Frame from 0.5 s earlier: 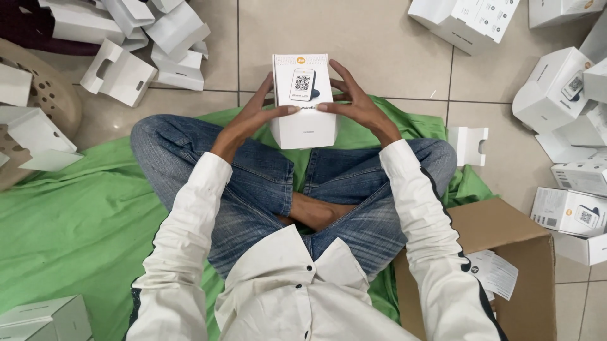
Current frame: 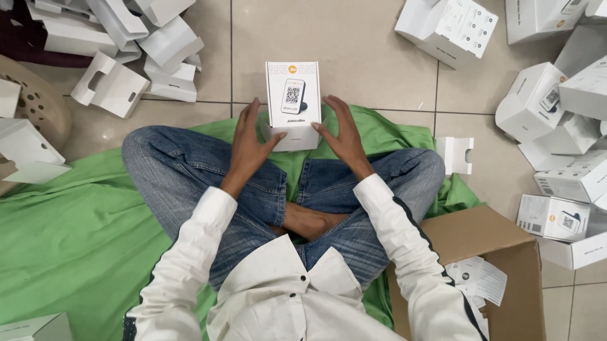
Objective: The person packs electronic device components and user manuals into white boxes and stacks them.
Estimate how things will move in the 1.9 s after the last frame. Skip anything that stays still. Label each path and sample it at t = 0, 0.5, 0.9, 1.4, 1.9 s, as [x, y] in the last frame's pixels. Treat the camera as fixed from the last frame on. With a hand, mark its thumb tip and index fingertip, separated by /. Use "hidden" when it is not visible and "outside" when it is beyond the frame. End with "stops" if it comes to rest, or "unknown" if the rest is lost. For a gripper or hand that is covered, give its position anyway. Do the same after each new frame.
white product box with QR device picture: [293, 100] [293, 99] [296, 95] [298, 82] [299, 74]
left hand: [287, 138]/[257, 100] [284, 150]/[268, 122] [286, 143]/[264, 110] [292, 128]/[275, 57] [290, 108]/[286, 54]
right hand: [312, 126]/[325, 96] [311, 143]/[326, 110] [314, 138]/[328, 102] [310, 135]/[315, 65] [309, 109]/[315, 57]

